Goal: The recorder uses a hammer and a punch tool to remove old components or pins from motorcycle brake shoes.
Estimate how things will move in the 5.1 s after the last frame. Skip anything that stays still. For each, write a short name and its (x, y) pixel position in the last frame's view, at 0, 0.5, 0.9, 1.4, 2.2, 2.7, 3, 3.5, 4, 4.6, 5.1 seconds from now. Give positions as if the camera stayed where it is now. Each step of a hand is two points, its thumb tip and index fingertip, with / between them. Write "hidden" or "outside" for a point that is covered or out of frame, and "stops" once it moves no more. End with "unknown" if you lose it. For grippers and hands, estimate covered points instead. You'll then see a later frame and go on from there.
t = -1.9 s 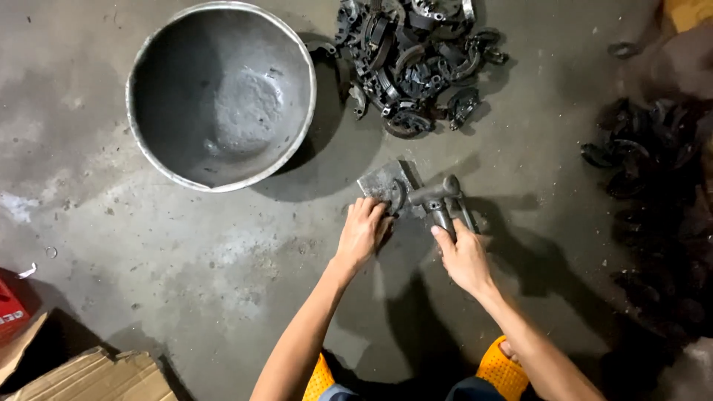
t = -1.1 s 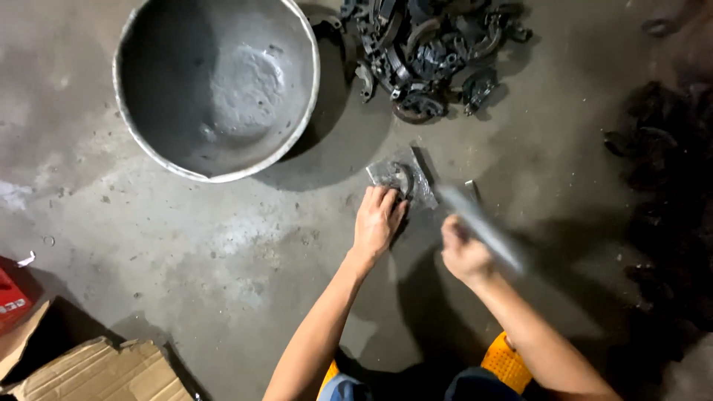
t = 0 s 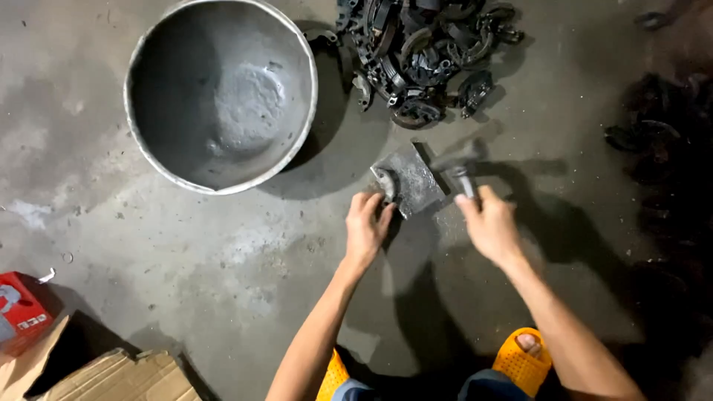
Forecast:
T-shaped metal hammer: (463, 180) (430, 195) (438, 206) (478, 181) (513, 171) (513, 158) (517, 161) (470, 188) (445, 198) (467, 174) (519, 180)
steel punch: (476, 205) (476, 205) (476, 205) (459, 207) (432, 210) (356, 173) (361, 173) (371, 182) (370, 185) (366, 182) (361, 189)
curved dark brake shoe: (385, 185) (376, 197) (374, 194) (379, 195) stops
left hand: (394, 205)/(385, 197) (353, 207)/(366, 210) (359, 200)/(368, 210) (357, 193)/(367, 205) (401, 213)/(406, 181) (369, 186)/(367, 172) (371, 183)/(375, 176) (379, 185)/(382, 185) (377, 188)/(382, 186) (374, 198)/(362, 185) (373, 207)/(356, 198)
right hand: (462, 197)/(466, 209) (430, 208)/(438, 219) (438, 213)/(444, 228) (473, 197)/(490, 185) (453, 226)/(451, 213) (483, 162)/(510, 146) (511, 180)/(528, 168) (463, 202)/(465, 201) (445, 218)/(444, 206) (463, 190)/(474, 162) (413, 195)/(414, 180)

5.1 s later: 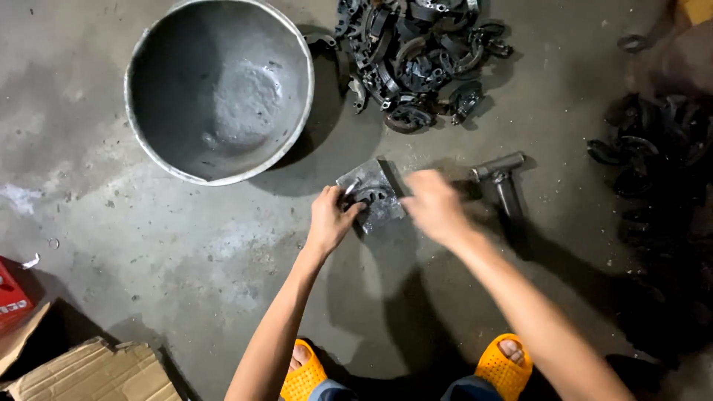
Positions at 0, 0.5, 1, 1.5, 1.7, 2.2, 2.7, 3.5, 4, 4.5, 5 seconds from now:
T-shaped metal hammer: (505, 187) (505, 187) (503, 186) (505, 186) (506, 186) (506, 195) (503, 189) (482, 198) (476, 204) stops
steel punch: (351, 188) (336, 185) (394, 162) (415, 169) (418, 171) (427, 180) (424, 179) (383, 162) (386, 151) (405, 166) (415, 171)
curved dark brake shoe: (373, 194) (396, 179) (424, 190) stops
left hand: (362, 208)/(346, 198) (337, 195)/(341, 186) (409, 169)/(409, 165) (426, 174)/(427, 172) (423, 175)/(430, 173) (433, 182)/(434, 185) (431, 182)/(433, 186) (406, 173)/(410, 171) (404, 154)/(405, 155) (415, 171)/(415, 167) (421, 176)/(424, 173)
right hand: (402, 197)/(403, 182) (399, 192)/(404, 179) (502, 205)/(521, 196) (493, 211)/(502, 213) (491, 209)/(498, 220) (483, 222)/(496, 187) (493, 221)/(502, 183) (477, 224)/(476, 197) (474, 230)/(478, 204) stops

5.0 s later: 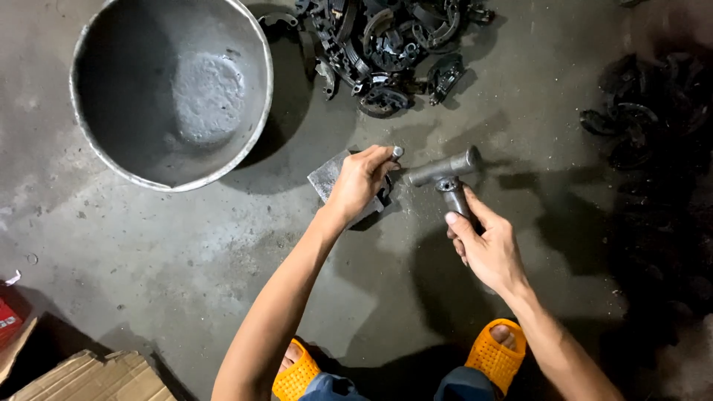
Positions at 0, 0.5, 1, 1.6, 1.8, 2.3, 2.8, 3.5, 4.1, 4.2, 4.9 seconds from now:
T-shaped metal hammer: (452, 192) (452, 168) (439, 192) (457, 195) (458, 204) (465, 209) (447, 218) (489, 146) (475, 126) stops
steel punch: (396, 155) (400, 159) (385, 168) (375, 155) (401, 175) (409, 190) (393, 184) (429, 216) stops
curved dark brake shoe: (385, 192) (385, 192) (385, 192) (385, 192) (385, 192) (385, 192) (385, 192) (346, 118) (326, 150) (276, 123) (189, 106)
left hand: (395, 163)/(399, 160) (393, 167)/(402, 164) (389, 172)/(387, 177) (383, 163)/(384, 163) (403, 184)/(406, 182) (404, 196)/(411, 195) (391, 192)/(397, 192) (351, 144)/(357, 134) (326, 169)/(322, 146) (267, 134)/(265, 114) (377, 113)/(381, 103)
right hand: (455, 217)/(459, 188) (455, 195)/(453, 151) (436, 210)/(436, 172) (458, 225)/(462, 191) (460, 232)/(464, 200) (468, 239)/(471, 209) (443, 242)/(454, 211) (483, 172)/(499, 160) (470, 149)/(486, 136) stops

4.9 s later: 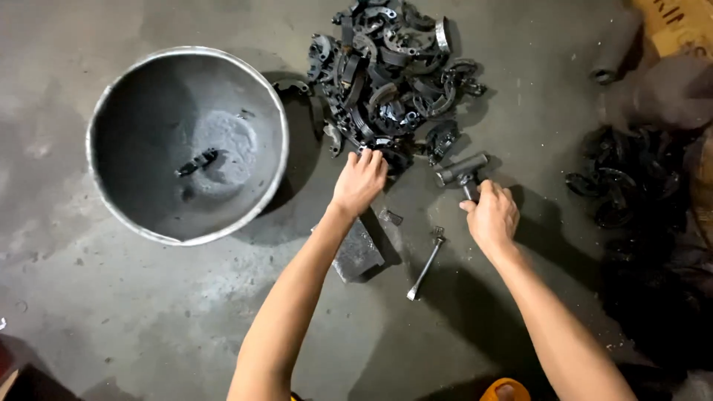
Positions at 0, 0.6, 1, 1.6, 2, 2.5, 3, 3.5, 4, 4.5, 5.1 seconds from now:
T-shaped metal hammer: (469, 185) (472, 184) (418, 244) (384, 255) (372, 247) (448, 223) (478, 215) (478, 214) (476, 219) (482, 230) (484, 235)
curved dark brake shoe: (384, 159) (351, 223) (351, 238) (341, 238) (341, 242) (339, 240) (337, 234) (332, 234) (347, 238) (342, 231) (346, 230)
left hand: (376, 170)/(380, 161) (341, 233)/(347, 225) (379, 256)/(350, 249) (354, 260)/(341, 253) (350, 263)/(340, 263) (344, 262)/(337, 253) (310, 239)/(320, 246) (315, 248)/(306, 248) (342, 253)/(343, 230) (348, 244)/(342, 231) (346, 231)/(344, 222)
right hand: (463, 206)/(479, 194) (470, 209)/(484, 197) (413, 274)/(424, 258) (376, 276)/(389, 277) (372, 272)/(380, 260) (450, 246)/(460, 223) (477, 240)/(488, 226) (474, 238)/(486, 226) (472, 244)/(483, 233) (478, 257)/(491, 250) (480, 251)/(495, 245)

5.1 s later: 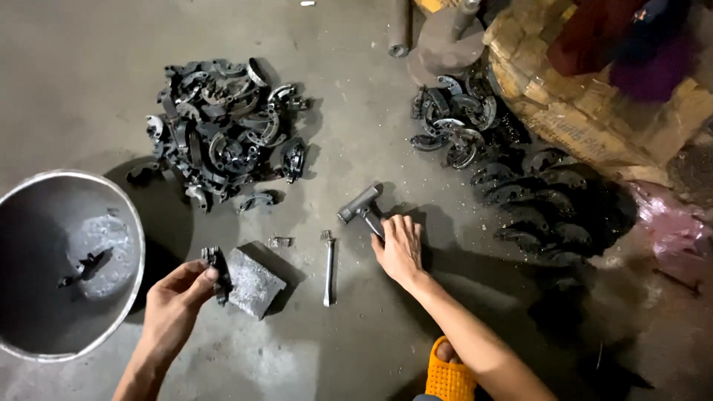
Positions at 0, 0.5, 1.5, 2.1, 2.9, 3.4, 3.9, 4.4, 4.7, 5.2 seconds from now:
curved dark brake shoe: (216, 274) (263, 221) (342, 131) stops
brake shoe with brownish rim: hidden hidden (253, 178) (266, 179) (133, 276) (102, 269) stops
curved dark brake shoe: (257, 200) (257, 200) (257, 200) (257, 200) (257, 200) (261, 199) (242, 240) (105, 283) (125, 274) (122, 279)
left hand: (210, 275)/(214, 267) (273, 232)/(273, 219) (254, 186)/(252, 176) (249, 195)/(256, 197) (105, 292)/(107, 283) (257, 210)/(254, 193) (230, 252)/(230, 240) (108, 297)/(84, 297) (116, 275)/(83, 282) (218, 212)/(203, 206)

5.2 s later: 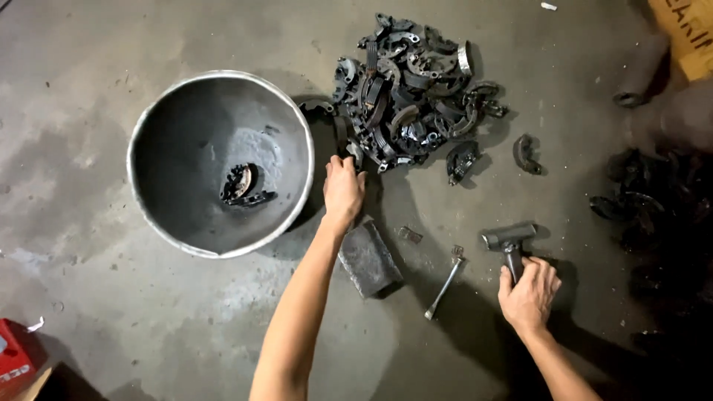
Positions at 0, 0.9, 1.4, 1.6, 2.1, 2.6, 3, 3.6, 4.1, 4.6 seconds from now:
T-shaped metal hammer: (514, 254) (502, 255) (401, 268) (397, 262) (417, 258) (428, 260) (507, 232) (496, 235) (501, 234) (504, 239)
curved grey brake shoe: (353, 154) (364, 260) (366, 257) (369, 258) (370, 259) (368, 261) (257, 229) (230, 201) (227, 203) (233, 198)
left hand: (362, 176)/(351, 164) (375, 278)/(363, 265) (377, 281)/(369, 273) (377, 282)/(368, 276) (379, 283)/(370, 278) (376, 282)/(369, 277) (278, 243)/(267, 230) (237, 220)/(227, 204) (240, 209)/(207, 198) (366, 176)/(371, 163)
right hand: (504, 271)/(523, 263) (496, 268)/(491, 278) (392, 286)/(409, 302) (380, 274)/(400, 277) (393, 273)/(411, 288) (405, 272)/(418, 284) (501, 250)/(517, 243) (493, 246)/(507, 245) (495, 250)/(513, 244) (495, 252)/(513, 248)

